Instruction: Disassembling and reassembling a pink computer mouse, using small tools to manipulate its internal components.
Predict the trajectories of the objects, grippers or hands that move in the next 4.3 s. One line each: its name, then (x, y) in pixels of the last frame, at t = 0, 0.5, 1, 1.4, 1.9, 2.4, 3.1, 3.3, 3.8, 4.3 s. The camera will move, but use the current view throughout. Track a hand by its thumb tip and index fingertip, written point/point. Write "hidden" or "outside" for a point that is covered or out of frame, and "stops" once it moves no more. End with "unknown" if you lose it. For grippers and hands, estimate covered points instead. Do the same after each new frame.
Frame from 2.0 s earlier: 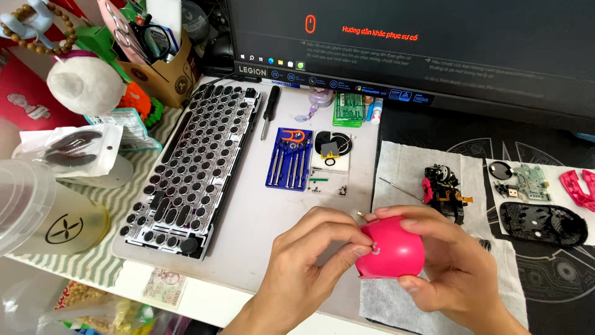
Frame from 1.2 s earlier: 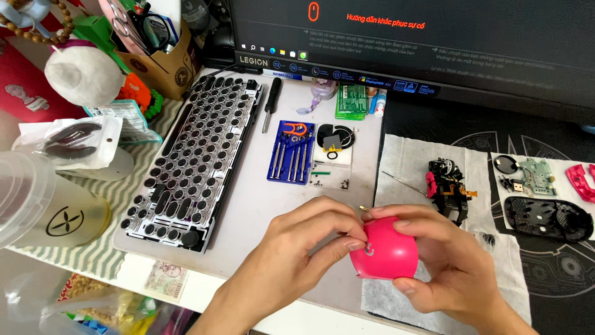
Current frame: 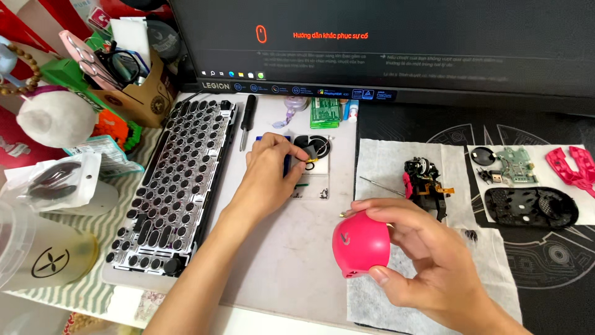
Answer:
pink mouse top shell: (361, 244) (344, 248) (307, 260) stops
small gray and yellow battery with twisted wires: (310, 154) (310, 154) (310, 154) (309, 155) (313, 150) (304, 165) (295, 174) (295, 175) (294, 179) (292, 180)
left hand: (300, 165)/(305, 159) (286, 182)/(296, 165) (278, 187)/(290, 180) (272, 191)/(275, 182) (275, 193)/(278, 183) (286, 197)/(286, 191) (282, 196)/(284, 187) (280, 194)/(282, 185) (279, 197)/(279, 188) (278, 199)/(277, 191)
right hand: (369, 270)/(369, 217) (355, 284)/(371, 243) (338, 242)/(334, 238) (319, 167)/(309, 146) (314, 164)/(304, 137) (305, 174)/(307, 146) (295, 186)/(300, 162) (295, 188)/(301, 166) (292, 194)/(299, 171) (292, 195)/(300, 171)

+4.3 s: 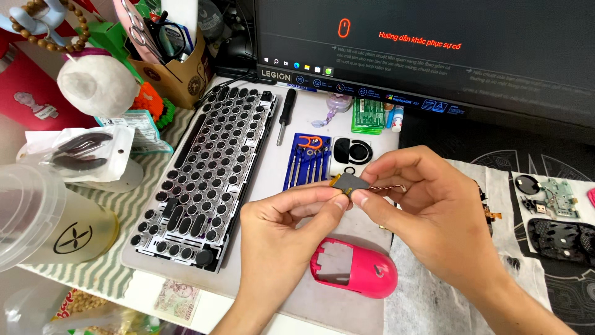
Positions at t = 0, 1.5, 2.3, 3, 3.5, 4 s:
small gray and yellow battery with twisted wires: (349, 184) (349, 188) (361, 192) (370, 195) (358, 196) (348, 195)
left hand: (344, 203)/(341, 194) (342, 204)/(338, 195) (348, 214)/(356, 205) (351, 222)/(362, 204) (346, 213)/(341, 189) (342, 211)/(337, 187)
right hand: (359, 200)/(372, 177) (358, 207)/(370, 182) (363, 208)/(370, 177) (369, 209)/(382, 174) (359, 213)/(377, 186) (357, 206)/(367, 188)

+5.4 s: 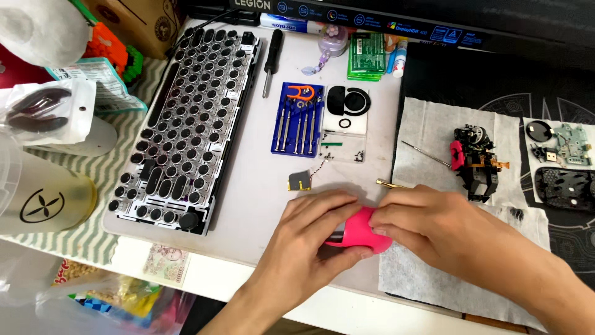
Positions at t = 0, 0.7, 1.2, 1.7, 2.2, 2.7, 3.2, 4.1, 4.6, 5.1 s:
pink mouse top shell: (358, 231) (354, 229) (354, 231) (353, 231) (355, 233) (368, 256) stops
small gray and yellow battery with twisted wires: (299, 181) (299, 181) (299, 181) (299, 181) (299, 181) (299, 181) (302, 180) (313, 190) (365, 222) (361, 227)
left hand: (373, 253)/(365, 205) (368, 254)/(359, 206) (368, 255)/(360, 206) (369, 256)/(361, 205) (369, 257)/(362, 208) (306, 180)/(299, 144) (297, 184)/(302, 166) (318, 200)/(313, 186) (361, 241)/(358, 221) (360, 248)/(355, 227)
right hand: (381, 232)/(372, 230) (387, 232)/(374, 229) (389, 231)/(376, 231) (388, 232)/(370, 218) (384, 237)/(383, 238) (422, 223)/(418, 220) (423, 227)/(419, 227) (418, 239)/(415, 241) (388, 238)/(381, 232) (379, 238)/(373, 232)

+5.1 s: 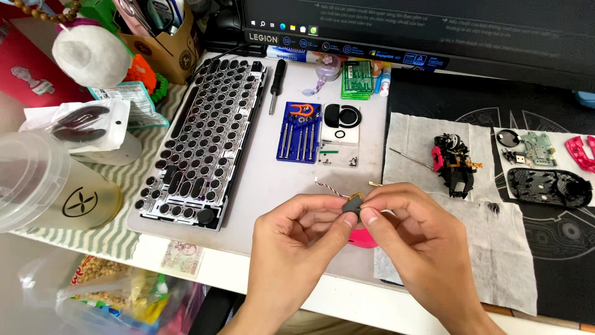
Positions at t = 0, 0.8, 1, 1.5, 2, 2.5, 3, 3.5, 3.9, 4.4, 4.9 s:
small gray and yellow battery with twisted wires: (352, 206) (356, 207) (354, 207) (354, 208) (354, 208) (355, 210) (350, 212) (336, 208) (347, 210) (353, 219) (354, 220)
left hand: (352, 223)/(347, 206) (356, 223)/(350, 208) (355, 222)/(348, 206) (355, 223)/(350, 208) (355, 224)/(349, 209) (357, 226)/(350, 210) (354, 223)/(336, 208) (338, 216)/(298, 200) (350, 221)/(308, 198) (357, 229)/(318, 202) (354, 230)/(320, 194)
right hand: (368, 218)/(363, 213) (371, 218)/(366, 216) (372, 218)/(367, 217) (372, 218)/(366, 217) (371, 218)/(365, 217) (371, 219)/(366, 220) (365, 226)/(361, 223) (367, 224)/(361, 216) (361, 226)/(361, 219) (369, 224)/(368, 227) (369, 229)/(365, 221)

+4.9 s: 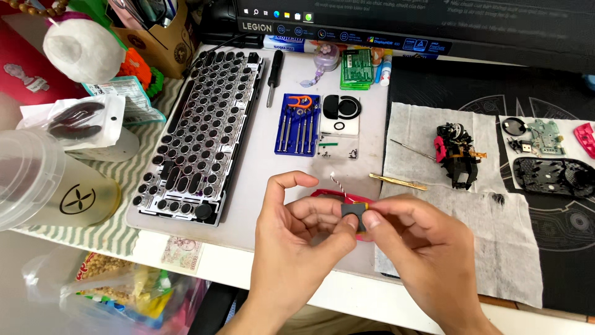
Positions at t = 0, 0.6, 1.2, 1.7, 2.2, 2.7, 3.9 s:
right hand: (369, 222)/(366, 214) (369, 217)/(368, 207) (367, 219)/(372, 220) (370, 218)/(373, 225) (368, 219)/(369, 223) (369, 224)/(368, 229) (370, 223)/(373, 227)

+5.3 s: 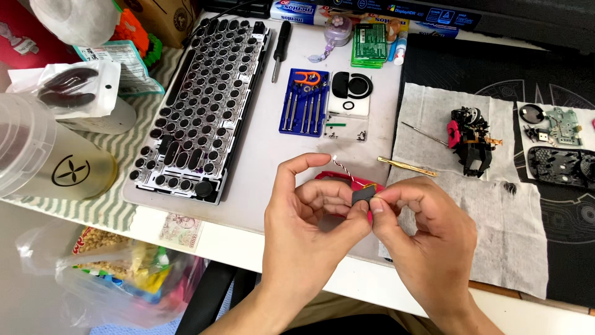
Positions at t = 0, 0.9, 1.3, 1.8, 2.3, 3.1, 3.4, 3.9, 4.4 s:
pink mouse top shell: (348, 187) (348, 187) (348, 187) (348, 187) (370, 197) (437, 124) (431, 123) (437, 126) (448, 132)
small gray and yellow battery with twisted wires: (363, 195) (362, 195) (335, 169) (358, 77) (367, 80) stops
left hand: (367, 208)/(331, 164) (364, 205)/(328, 161) (332, 181)/(303, 138) (357, 87)/(336, 53) (362, 89)/(343, 58) (450, 138)/(445, 94) (414, 111)/(439, 102) (420, 116)/(444, 103) (438, 130)/(455, 108)
right hand: (378, 202)/(380, 202) (383, 196)/(381, 186) (405, 181)/(399, 170) (429, 165)/(424, 155) (385, 237)/(383, 176) (419, 172)/(473, 128) (425, 171)/(469, 121) (453, 159)/(469, 120) (450, 159)/(481, 121)

